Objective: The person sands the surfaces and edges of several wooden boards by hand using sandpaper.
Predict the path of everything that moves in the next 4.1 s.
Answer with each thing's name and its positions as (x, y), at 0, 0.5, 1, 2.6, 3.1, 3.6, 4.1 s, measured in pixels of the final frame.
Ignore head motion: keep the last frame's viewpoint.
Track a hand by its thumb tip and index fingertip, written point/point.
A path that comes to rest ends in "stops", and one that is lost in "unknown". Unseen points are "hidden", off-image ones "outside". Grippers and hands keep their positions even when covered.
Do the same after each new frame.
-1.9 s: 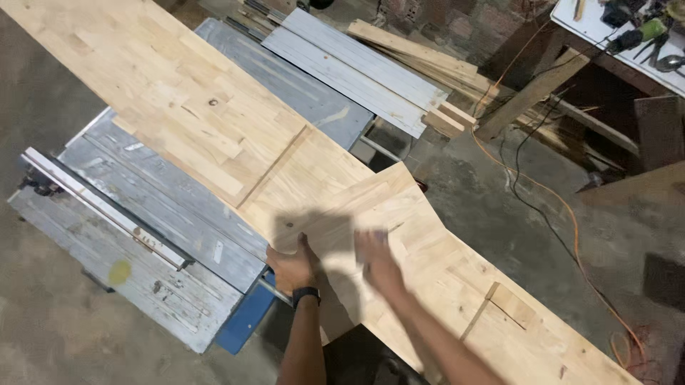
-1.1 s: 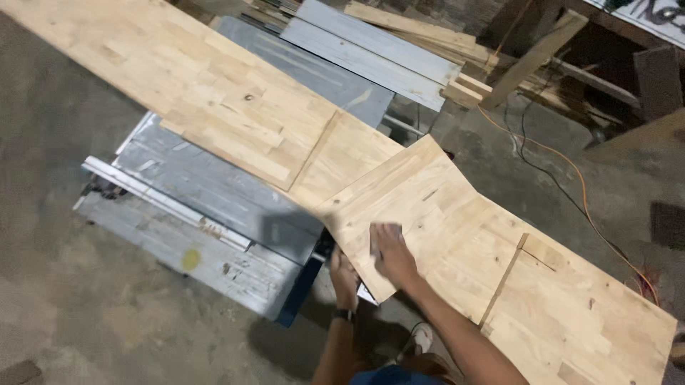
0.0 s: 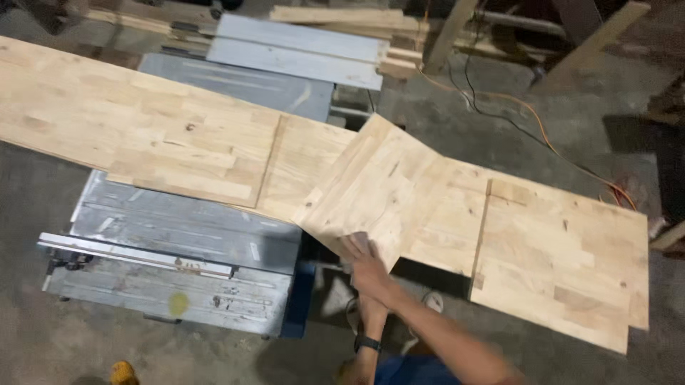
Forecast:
small rectangular wooden board with dark knots: (370, 196) (384, 185) stops
purple-brown sandpaper piece: (356, 246) (387, 255) (389, 240) (373, 225) (374, 240) (370, 247) (364, 224)
left hand: (378, 288)/(361, 270) (329, 224)/(299, 198) (336, 228)/(309, 190) (340, 222)/(308, 190) (337, 220)/(307, 190) (341, 225)/(307, 188) (328, 213)/(304, 196)
right hand: (344, 268)/(340, 237) (397, 278)/(376, 241) (385, 244)/(378, 235) (392, 236)/(375, 232) (375, 258)/(371, 252) (370, 260)/(363, 245) (357, 233)/(350, 211)

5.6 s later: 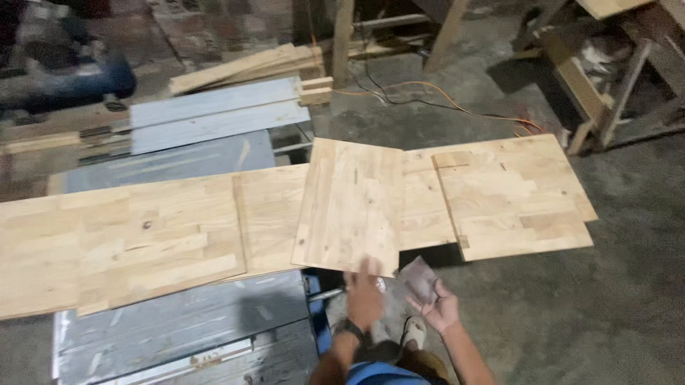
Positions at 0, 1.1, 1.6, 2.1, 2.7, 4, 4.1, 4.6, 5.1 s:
small rectangular wooden board with dark knots: (351, 207) (296, 180) (274, 225) (325, 203) stops
purple-brown sandpaper piece: (418, 279) (315, 287) (449, 327) (365, 264) (344, 259) (306, 188) (315, 206) (306, 186) (289, 177)
left hand: (381, 294)/(381, 270) (293, 209)/(287, 198) (254, 277)/(245, 263) (308, 253)/(295, 256) (292, 234)/(276, 232) stops
right hand: (434, 279)/(419, 276) (329, 275)/(335, 291) (455, 318)/(465, 332) (365, 267)/(361, 241) (345, 281)/(332, 258) (307, 210)/(294, 189) (315, 226)/(301, 201) (307, 214)/(295, 185) (288, 198)/(278, 175)

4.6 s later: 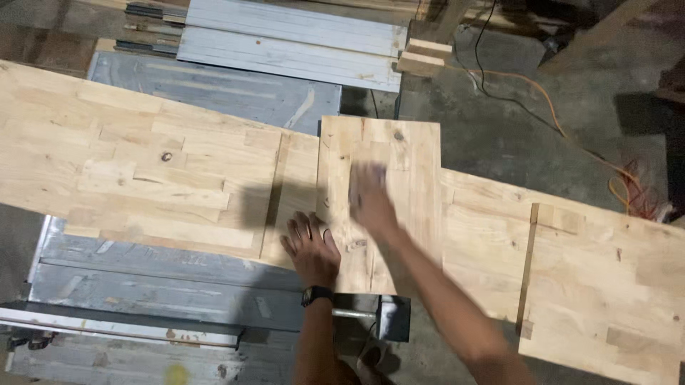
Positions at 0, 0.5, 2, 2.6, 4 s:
purple-brown sandpaper piece: (367, 179) (353, 159) (435, 155) (433, 145) (396, 258)
right hand: (355, 212)/(355, 172) (341, 185)/(340, 151) (416, 177)/(419, 139) (418, 154)/(423, 136) (379, 274)/(390, 245)

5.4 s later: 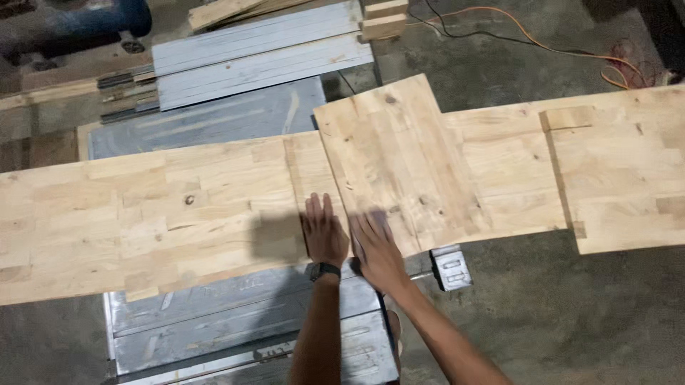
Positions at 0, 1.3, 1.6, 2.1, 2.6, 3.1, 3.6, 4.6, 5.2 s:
purple-brown sandpaper piece: (370, 228) (347, 149) (352, 160) (340, 148) (346, 137) (340, 145) (341, 143) (400, 221) (412, 227)
left hand: (335, 218)/(327, 194) (354, 217)/(331, 191) (354, 217)/(330, 190) (353, 216)/(329, 190) (349, 216)/(331, 191) (343, 216)/(331, 192) (343, 216)/(332, 193) (361, 218)/(333, 193) (360, 216)/(335, 190)
right hand: (356, 246)/(351, 216) (334, 167)/(332, 145) (339, 184)/(335, 147) (330, 165)/(325, 140) (344, 169)/(333, 135) (337, 176)/(325, 144) (333, 168)/(326, 141) (389, 244)/(383, 209) (406, 251)/(397, 217)

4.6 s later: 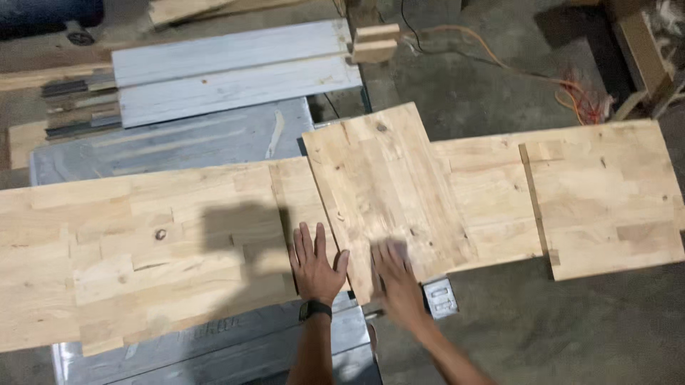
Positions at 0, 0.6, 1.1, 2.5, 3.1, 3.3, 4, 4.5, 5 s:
small rectangular wooden board with dark knots: (385, 201) (385, 201) (385, 201) (385, 201) (385, 201) (385, 201) (385, 201) (381, 204) (408, 218)
purple-brown sandpaper piece: (390, 257) (400, 263) (427, 259) (447, 212) (450, 189) (454, 220) (506, 289) (493, 235) (509, 231)
left hand: (350, 254)/(321, 227) (349, 252)/(324, 225) (351, 253)/(322, 228) (348, 253)/(324, 227) (346, 254)/(323, 228) (345, 255)/(326, 228) (446, 305)/(434, 284) (361, 287)/(356, 281) (379, 309)/(364, 310)
right hand: (378, 280)/(374, 245) (395, 287)/(387, 253) (416, 274)/(417, 244) (432, 222)/(436, 196) (440, 202)/(441, 177) (443, 235)/(448, 205) (525, 288)/(519, 286) (505, 234)/(518, 219) (487, 243)/(474, 237)

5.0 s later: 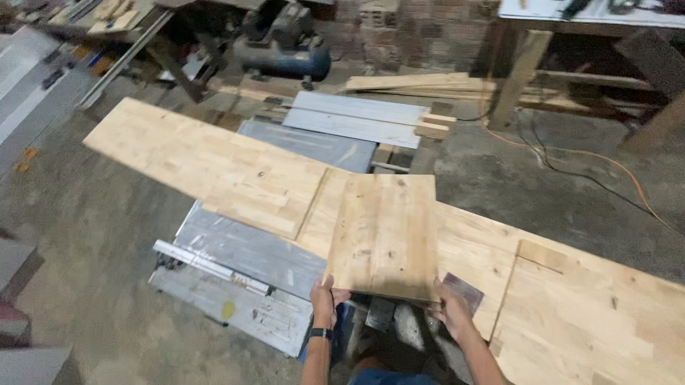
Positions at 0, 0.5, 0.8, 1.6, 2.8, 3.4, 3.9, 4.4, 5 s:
small rectangular wooden board with dark knots: (385, 235) (386, 235) (375, 224) (352, 211) (350, 237) (267, 218) (303, 177) stops
pale finger-jointed wooden panel: (583, 337) (583, 337) (583, 337) (583, 337) (583, 337) (583, 337) (583, 337) (588, 366) outside
left hand: (330, 279)/(326, 281) (339, 297)/(339, 289) (311, 234)/(308, 228) (322, 192)/(326, 168) (300, 270)/(309, 283) (238, 258)/(252, 266) unknown
right hand: (435, 289)/(431, 282) (407, 277)/(433, 253) (402, 267)/(414, 227) (361, 287)/(372, 243) (402, 261)/(401, 278) (332, 215)/(333, 217) (479, 305)/(477, 307) outside outside

